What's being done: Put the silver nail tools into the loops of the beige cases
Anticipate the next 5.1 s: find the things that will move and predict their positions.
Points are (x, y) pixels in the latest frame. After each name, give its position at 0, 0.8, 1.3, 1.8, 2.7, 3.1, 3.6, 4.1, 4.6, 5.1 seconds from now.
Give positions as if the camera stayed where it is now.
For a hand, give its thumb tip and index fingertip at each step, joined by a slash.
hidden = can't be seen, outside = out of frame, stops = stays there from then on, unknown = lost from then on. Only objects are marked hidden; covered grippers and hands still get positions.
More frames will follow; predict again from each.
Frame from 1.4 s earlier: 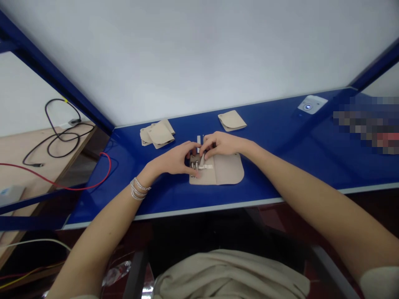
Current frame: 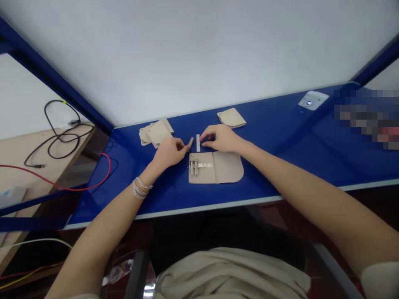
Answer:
silver nail clipper: (191, 143) (200, 144) stops
silver nail clipper: (196, 169) (196, 169) (196, 169) (196, 169) (196, 169) (195, 162) (194, 160) (194, 160) (193, 158) (192, 148)
left hand: (191, 146)/(184, 152) (193, 148)/(197, 145) (199, 161)/(196, 151) (201, 175)/(200, 154) (201, 169)/(192, 152) (202, 169)/(195, 157) (201, 166)/(195, 155) (201, 165)/(194, 154) (200, 165)/(193, 154) (197, 150)/(191, 142)
right hand: (204, 144)/(200, 142) (205, 143)/(201, 138) (204, 142)/(201, 139) (201, 158)/(206, 154) (207, 167)/(207, 159) stops

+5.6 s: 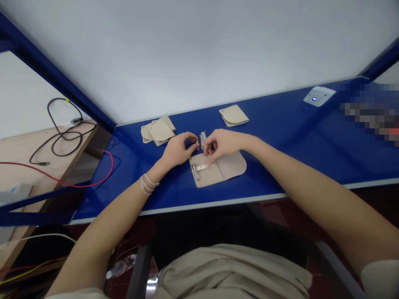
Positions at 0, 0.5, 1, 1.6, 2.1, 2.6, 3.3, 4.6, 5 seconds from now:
beige manicure case: (218, 169) (218, 169) (218, 168) (218, 168) (216, 168) (216, 169) (215, 171) (217, 172) (218, 178)
large silver nail clipper: (196, 173) (196, 173) (196, 173) (195, 167) (193, 164) (193, 165) (193, 164) (191, 159) (191, 151)
left hand: (198, 145)/(197, 140) (200, 163)/(197, 153) (200, 175)/(194, 165) (200, 170)/(194, 160) (200, 166)/(194, 157) (199, 167)/(194, 158) (199, 166)/(194, 158) (196, 160)/(191, 154) (196, 151)/(191, 144)
right hand: (211, 165)/(207, 157) (210, 166)/(207, 157) (210, 165)/(207, 157) (211, 165)/(207, 156) (206, 168)/(201, 164) (207, 167)/(201, 166) (207, 166)/(198, 165) (208, 169)/(195, 172) (210, 177)/(198, 178)

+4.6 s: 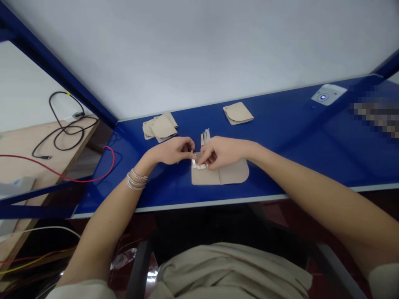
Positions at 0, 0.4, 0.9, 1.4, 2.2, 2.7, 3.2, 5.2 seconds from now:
beige manicure case: (219, 171) (220, 176) (221, 176) (219, 171) (214, 161) (209, 154) (209, 152) (203, 164)
large silver nail clipper: (193, 157) (193, 148) (198, 143) (199, 141) hidden hidden hidden hidden
left hand: (198, 158)/(193, 151) (199, 148)/(193, 141) (200, 140)/(197, 134) (199, 144)/(197, 141) (191, 152)/(199, 143) (199, 138)/(201, 134) (195, 133)/(195, 143) (194, 139)/(189, 148)
right hand: (211, 168)/(197, 170) (212, 176)/(199, 176) (213, 175)/(200, 176) (210, 168)/(198, 167) (203, 145)/(199, 138) (203, 119)/(202, 130) (201, 130)/(206, 134) (203, 142)/(202, 141)

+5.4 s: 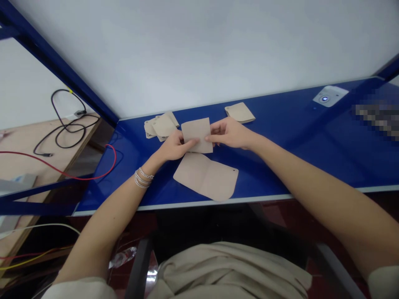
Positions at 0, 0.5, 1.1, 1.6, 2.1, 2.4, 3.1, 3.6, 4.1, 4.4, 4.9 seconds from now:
left hand: (200, 140)/(200, 143) (201, 140)/(201, 137) (193, 140)/(195, 143) (193, 142)/(190, 149) (192, 143)/(193, 149) (192, 144)/(193, 148) (193, 143)/(191, 148) (195, 141)/(190, 147) (195, 140)/(190, 146) (194, 140)/(189, 147) (198, 141)/(196, 142)
right hand: (204, 142)/(204, 141) (206, 142)/(203, 143) (208, 141)/(204, 141) (210, 138)/(208, 140) (211, 137)/(210, 139) (211, 137)/(211, 139) (211, 137)/(208, 139) (210, 138)/(207, 138) (208, 138)/(207, 139) (208, 138)/(207, 138) (211, 133)/(212, 135)

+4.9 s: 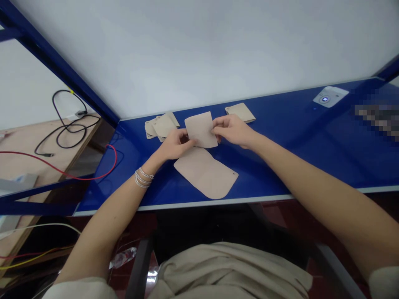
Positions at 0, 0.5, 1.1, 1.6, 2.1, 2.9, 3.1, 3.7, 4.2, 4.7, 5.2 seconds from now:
beige manicure case: (204, 159) (207, 154) (207, 153) (207, 154) (207, 152) (209, 156) (209, 159) (207, 159) (211, 165) stops
left hand: (199, 141)/(196, 143) (200, 150)/(200, 146) (198, 149)/(191, 149) (199, 152)/(197, 148) (198, 148)/(201, 142) (197, 133)/(200, 135) (202, 140)/(201, 136) (201, 138)/(199, 136) (200, 155)/(199, 143) stops
right hand: (211, 134)/(213, 135) (214, 125)/(214, 126) (214, 124)/(215, 124) (214, 124)/(214, 124) (215, 126)/(216, 127) (206, 143)/(209, 139) (205, 145)/(208, 140) (204, 146)/(206, 141) (210, 147)/(207, 143) (204, 143)/(202, 129) (203, 147)/(200, 135)

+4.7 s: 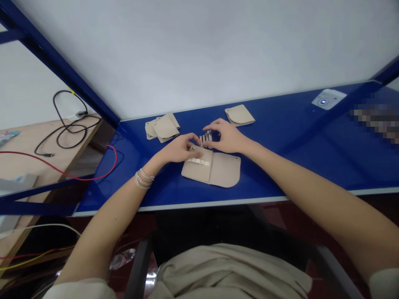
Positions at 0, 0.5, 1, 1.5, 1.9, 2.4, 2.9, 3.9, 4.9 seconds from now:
beige manicure case: (210, 168) (210, 168) (210, 170) (210, 170) (209, 171) (206, 181) (210, 174) (215, 159) (213, 164)
left hand: (203, 157)/(201, 147) (202, 158)/(200, 147) (202, 158)/(199, 146) (202, 158)/(199, 146) (200, 160)/(196, 149) (198, 168)/(193, 156) (200, 164)/(193, 153) (202, 148)/(201, 134) (200, 147)/(199, 135)
right hand: (204, 144)/(202, 130) (203, 148)/(200, 136) (204, 147)/(200, 135) (205, 143)/(204, 141) (201, 149)/(195, 144) (198, 156)/(193, 151) (203, 142)/(199, 141) (205, 141)/(202, 138) (201, 142)/(201, 141)

